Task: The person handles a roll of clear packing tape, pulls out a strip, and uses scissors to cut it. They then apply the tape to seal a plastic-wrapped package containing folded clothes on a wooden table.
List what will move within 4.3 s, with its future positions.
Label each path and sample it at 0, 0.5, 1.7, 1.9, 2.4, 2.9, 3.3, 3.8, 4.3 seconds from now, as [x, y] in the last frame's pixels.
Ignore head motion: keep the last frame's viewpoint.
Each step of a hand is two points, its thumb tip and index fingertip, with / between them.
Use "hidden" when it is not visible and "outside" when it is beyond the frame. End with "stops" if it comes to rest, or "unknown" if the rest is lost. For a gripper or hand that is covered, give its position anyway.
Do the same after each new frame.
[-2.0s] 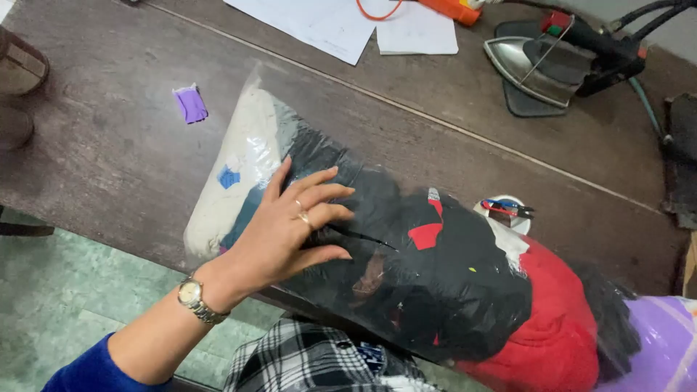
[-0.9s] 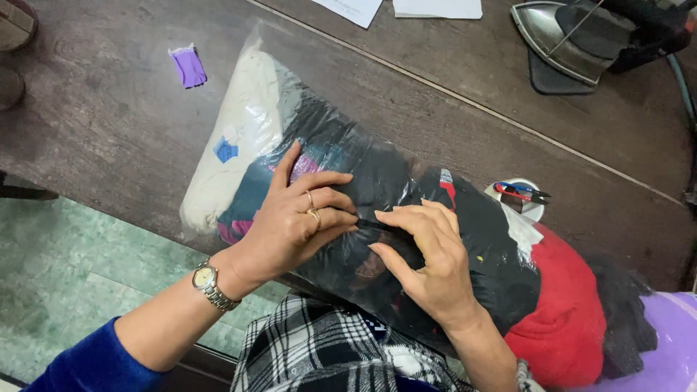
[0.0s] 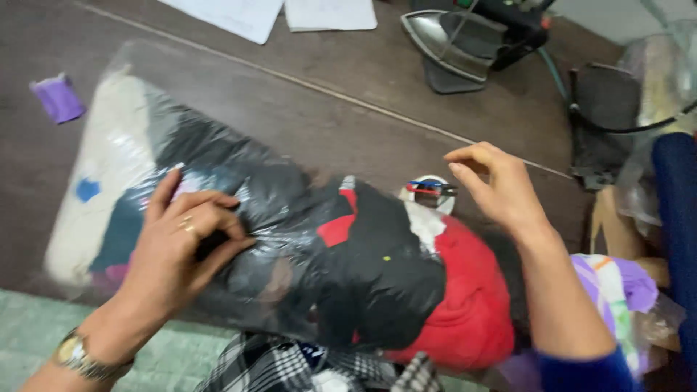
roll of clear packing tape: [428, 197] [418, 186] outside outside outside outside outside outside outside
small red and blue scissors: [431, 188] [416, 166] [197, 42] [229, 67] [93, 74] stops
left hand: [250, 240]/[236, 235] [251, 245]/[244, 241] outside outside outside outside outside outside outside
right hand: [448, 171]/[440, 163] [424, 170]/[421, 166] [195, 51]/[212, 53] [225, 81]/[237, 70] outside outside outside outside outside

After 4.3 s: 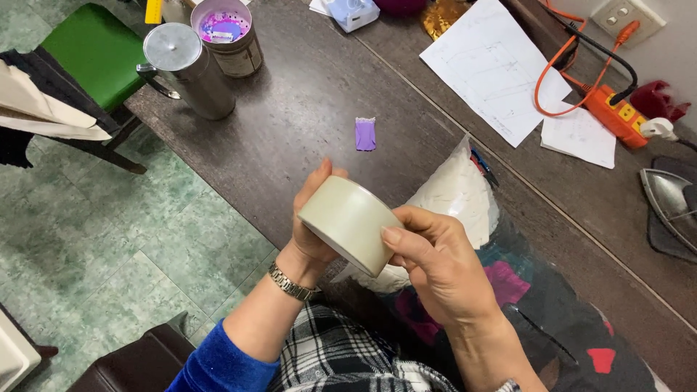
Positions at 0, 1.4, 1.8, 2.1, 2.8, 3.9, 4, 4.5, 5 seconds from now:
roll of clear packing tape: [351, 225] [360, 228] [357, 225] [356, 230] [361, 230] stops
left hand: [329, 160]/[325, 202] [343, 165]/[336, 206] [338, 164]/[338, 205] [346, 169]/[337, 205] [361, 170]/[348, 205] [365, 171]/[349, 208] [362, 167]/[354, 201] [368, 172]/[350, 208] [368, 172]/[350, 209]
right hand: [387, 233]/[374, 235] [397, 231]/[392, 244] [395, 224]/[392, 244] [393, 230]/[392, 250] [387, 243]/[388, 260] [385, 236]/[372, 253] [384, 238]/[370, 252] [379, 244]/[363, 247] [376, 250]/[366, 264]

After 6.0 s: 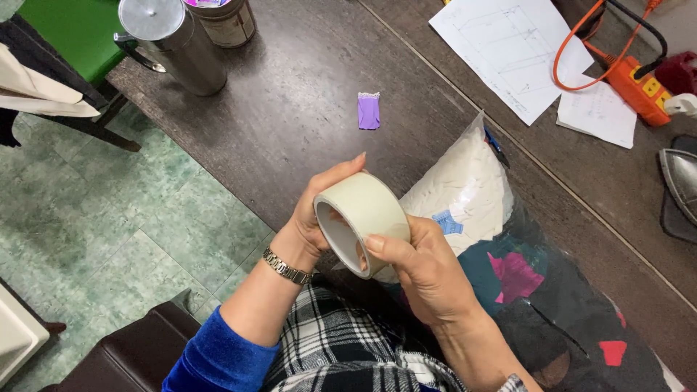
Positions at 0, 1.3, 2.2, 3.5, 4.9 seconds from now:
roll of clear packing tape: [362, 224] [370, 208] [370, 215] [408, 188] [404, 199]
left hand: [364, 155]/[348, 196] [319, 140]/[376, 151] [352, 158]/[379, 172] [390, 191]/[396, 186] [405, 209]/[395, 178]
right hand: [369, 241]/[366, 256] [389, 223]/[387, 241] [383, 227]/[362, 231] [404, 219]/[402, 213] [413, 222]/[407, 213]

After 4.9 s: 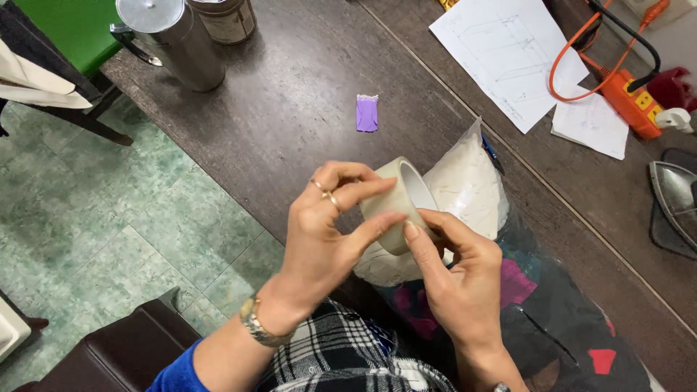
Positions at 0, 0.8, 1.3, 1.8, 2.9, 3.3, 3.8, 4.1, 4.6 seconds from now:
roll of clear packing tape: [400, 205] [393, 207] [394, 215] [398, 210] [397, 220] [399, 222] [406, 208] [409, 211] [409, 213]
left hand: [400, 215]/[392, 183] [378, 193]/[376, 196] [376, 192]/[376, 193] [389, 214]/[381, 201] [394, 260]/[410, 198] [398, 262]/[412, 201] [393, 219]/[395, 194] [394, 213]/[391, 209] [393, 205]/[387, 210]
right hand: [409, 228]/[402, 218] [411, 230]/[408, 217] [411, 231]/[407, 221] [414, 228]/[411, 219] [409, 234]/[394, 225] [409, 232]/[394, 218] [405, 234]/[395, 223] [403, 235]/[396, 233] [402, 237]/[393, 231]

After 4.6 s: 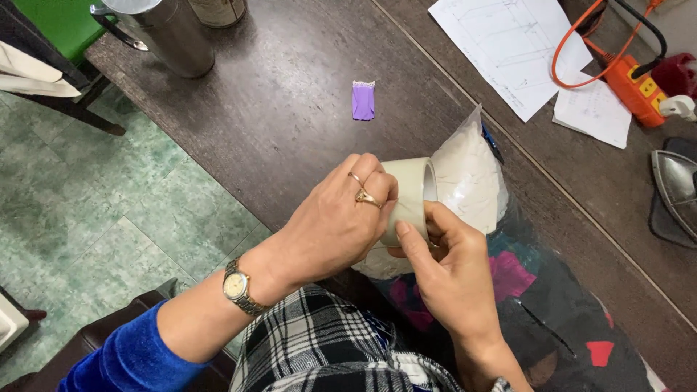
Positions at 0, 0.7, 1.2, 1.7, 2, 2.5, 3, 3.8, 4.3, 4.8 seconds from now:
left hand: [390, 193]/[385, 198] [391, 212]/[378, 198] [386, 195]/[372, 197] [398, 209]/[400, 181] [394, 200]/[402, 192] [396, 186]/[391, 190] [382, 202]/[381, 184] [366, 181]/[376, 177] [373, 193]/[369, 194] [391, 203]/[386, 172]

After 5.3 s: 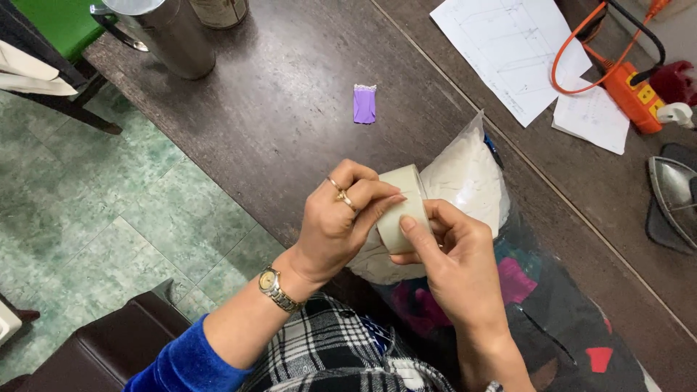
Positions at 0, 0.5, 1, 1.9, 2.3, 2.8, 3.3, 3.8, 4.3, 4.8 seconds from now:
roll of clear packing tape: [401, 208] [400, 211] [398, 214] [409, 220] [408, 220] [408, 220] [408, 220] [408, 220] [406, 220] [400, 220]
left hand: [396, 194]/[394, 189] [391, 189]/[385, 195] [385, 185]/[383, 189] [376, 174]/[377, 186] [377, 176]/[384, 162] [375, 184]/[403, 176] [396, 174]/[398, 168] [392, 180]/[379, 165] [391, 185]/[377, 193] [362, 182]/[355, 197]
right hand: [404, 218]/[394, 217] [404, 222]/[394, 216] [405, 223]/[395, 221] [424, 230]/[413, 226] [428, 227]/[419, 231] [422, 224]/[413, 230] [417, 222]/[412, 230] [420, 212]/[422, 242] [424, 203]/[432, 242] [447, 193]/[430, 239]

